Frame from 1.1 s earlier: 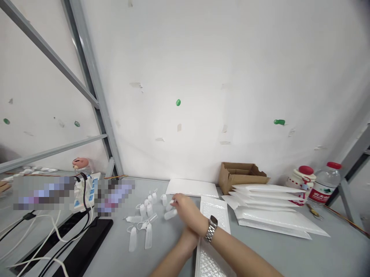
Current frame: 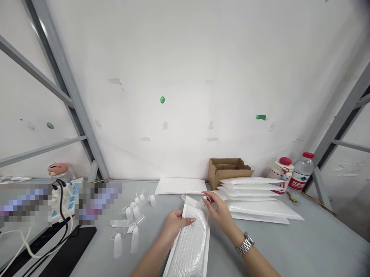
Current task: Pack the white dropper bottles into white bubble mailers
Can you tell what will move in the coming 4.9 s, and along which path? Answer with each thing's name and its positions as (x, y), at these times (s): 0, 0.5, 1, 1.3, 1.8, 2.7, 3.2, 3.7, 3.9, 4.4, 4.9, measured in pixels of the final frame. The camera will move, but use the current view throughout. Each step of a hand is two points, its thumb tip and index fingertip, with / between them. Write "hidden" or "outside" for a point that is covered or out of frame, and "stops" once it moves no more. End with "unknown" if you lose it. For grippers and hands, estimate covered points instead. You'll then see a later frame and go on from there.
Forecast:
white bubble mailer: (190, 242) (189, 243) (191, 245) (191, 247) (186, 236) (186, 237) (190, 245) (193, 250) (193, 249) (194, 248) (193, 245)
white dropper bottle: (207, 199) (200, 206) hidden hidden hidden hidden hidden hidden hidden hidden hidden
white dropper bottle: (184, 198) (184, 198) (184, 198) (184, 198) (195, 193) hidden hidden hidden hidden hidden hidden
white dropper bottle: (153, 200) (153, 200) (153, 200) (153, 200) (153, 200) (153, 200) (153, 200) (154, 200) (179, 188) (200, 208) hidden
left hand: (196, 218)/(194, 216) (195, 213)/(195, 218) (196, 216)/(197, 222) (198, 221)/(196, 222) (187, 205)/(189, 206) (184, 201)/(187, 203) (188, 206)/(190, 211) (191, 212)/(191, 211) (192, 210)/(193, 215) (196, 212)/(201, 218) (193, 210)/(198, 214)
right hand: (205, 199)/(203, 194) (198, 206)/(200, 205) (197, 198)/(199, 208) (186, 200)/(189, 198) (193, 193)/(195, 192) (184, 195)/(193, 203) (172, 190)/(171, 190) (156, 198)/(150, 198) (181, 189)/(175, 185) (201, 203)/(200, 199) (202, 206)/(199, 205)

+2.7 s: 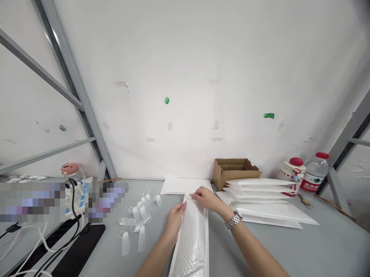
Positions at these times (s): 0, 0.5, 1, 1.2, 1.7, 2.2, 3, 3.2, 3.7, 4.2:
white bubble mailer: (192, 239) (195, 247) (199, 252) (199, 251) (200, 250) (199, 247) (198, 246) (199, 246) (197, 242) (198, 242)
white dropper bottle: (158, 200) (158, 200) (160, 200) (185, 189) (206, 209) hidden hidden hidden hidden hidden
left hand: (189, 202)/(192, 204) (194, 207)/(195, 212) (196, 213)/(196, 212) (197, 211)/(199, 217) (202, 213)/(207, 219) (199, 211)/(203, 216) (199, 211)/(203, 215) (199, 211)/(203, 216) (193, 206)/(196, 207) (196, 207)/(198, 207)
right hand: (190, 195)/(198, 204) (177, 190)/(176, 190) (161, 198)/(156, 198) (186, 189)/(181, 186) (206, 205)/(206, 200) (208, 207)/(205, 206) (204, 209)/(202, 213) (204, 209)/(204, 213) (211, 203)/(212, 197) (204, 209)/(202, 216)

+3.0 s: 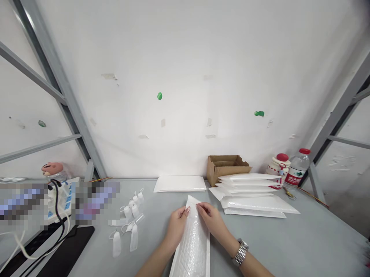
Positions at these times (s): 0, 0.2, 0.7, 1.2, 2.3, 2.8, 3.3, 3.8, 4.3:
white bubble mailer: (192, 241) (192, 241) (190, 237) (192, 236) (242, 185) (260, 175) (257, 176) stops
left hand: (193, 207)/(197, 210) (193, 207)/(197, 212) (186, 202)/(189, 203) (190, 203)/(192, 203) (181, 195)/(190, 205) (185, 199)/(192, 208) (181, 197)/(186, 202) (174, 198)/(177, 197) (170, 194)/(173, 192)
right hand: (198, 204)/(195, 209) (197, 205)/(197, 209) (205, 198)/(205, 193) (197, 204)/(195, 212) (269, 178)/(284, 165) (246, 178)/(233, 174) (218, 180)/(213, 171) (184, 188)/(187, 181) (196, 182)/(192, 182)

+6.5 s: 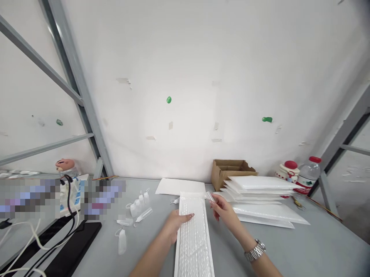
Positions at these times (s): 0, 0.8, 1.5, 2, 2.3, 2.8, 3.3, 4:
white bubble mailer: (194, 237) (195, 245) (194, 241) (194, 245) (196, 246) (200, 251) (197, 243) (193, 245)
white dropper bottle: (176, 202) (176, 202) (176, 202) (176, 202) (176, 202) (178, 201) (197, 198) (195, 204)
left hand: (197, 214)/(195, 212) (203, 216)/(200, 226) (196, 207)/(195, 220) (200, 211)/(198, 225) (199, 212)/(199, 221) (202, 219)/(201, 223) (196, 207)/(198, 214) (189, 204)/(193, 208)
right hand: (210, 199)/(208, 196) (209, 206)/(213, 211) (205, 207)/(202, 209) (201, 212)/(208, 223) (201, 208)/(199, 213) (182, 200)/(178, 202) (196, 192)/(199, 178) (197, 203)/(197, 207)

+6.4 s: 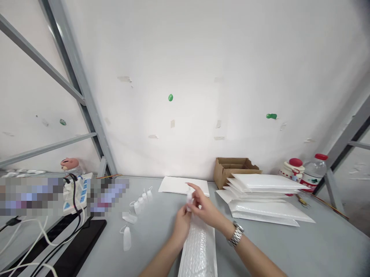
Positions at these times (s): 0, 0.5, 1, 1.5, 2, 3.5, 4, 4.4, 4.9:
white bubble mailer: (198, 246) (202, 244) (201, 244) (201, 236) (207, 232) (325, 192) (277, 179) (308, 259) (308, 259)
white dropper bottle: (190, 195) (204, 206) hidden hidden hidden hidden hidden hidden hidden
left hand: (194, 202)/(196, 204) (200, 208)/(204, 213) (198, 207)/(200, 212) (187, 198)/(189, 199) (208, 216)/(208, 213) (189, 197)/(198, 207) (191, 197)/(197, 207) (181, 195)/(184, 198) (182, 196)/(186, 200)
right hand: (190, 204)/(187, 185) (206, 201)/(203, 203) (200, 208)/(208, 222) (206, 203)/(206, 211) (211, 198)/(213, 205) (311, 198)/(333, 181) (240, 180)/(239, 169) (194, 197)/(194, 186) (205, 231)/(194, 224)

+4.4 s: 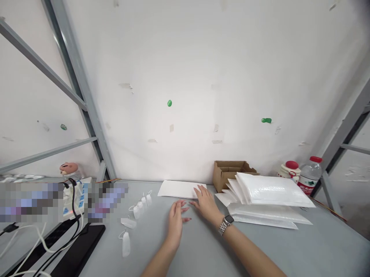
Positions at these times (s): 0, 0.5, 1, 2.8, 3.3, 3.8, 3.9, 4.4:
white bubble mailer: (265, 184) (265, 184) (265, 184) hidden (286, 235) (231, 217) (229, 222) (243, 232)
left hand: (181, 199)/(184, 202) (181, 200)/(186, 203) (179, 199)/(183, 202) (180, 201)/(184, 203) (187, 203)/(190, 204) (208, 222)/(209, 221) (205, 215)/(207, 225) (203, 211)/(210, 231)
right hand: (193, 201)/(193, 189) (204, 235)/(193, 227) (205, 231)/(196, 223) unknown

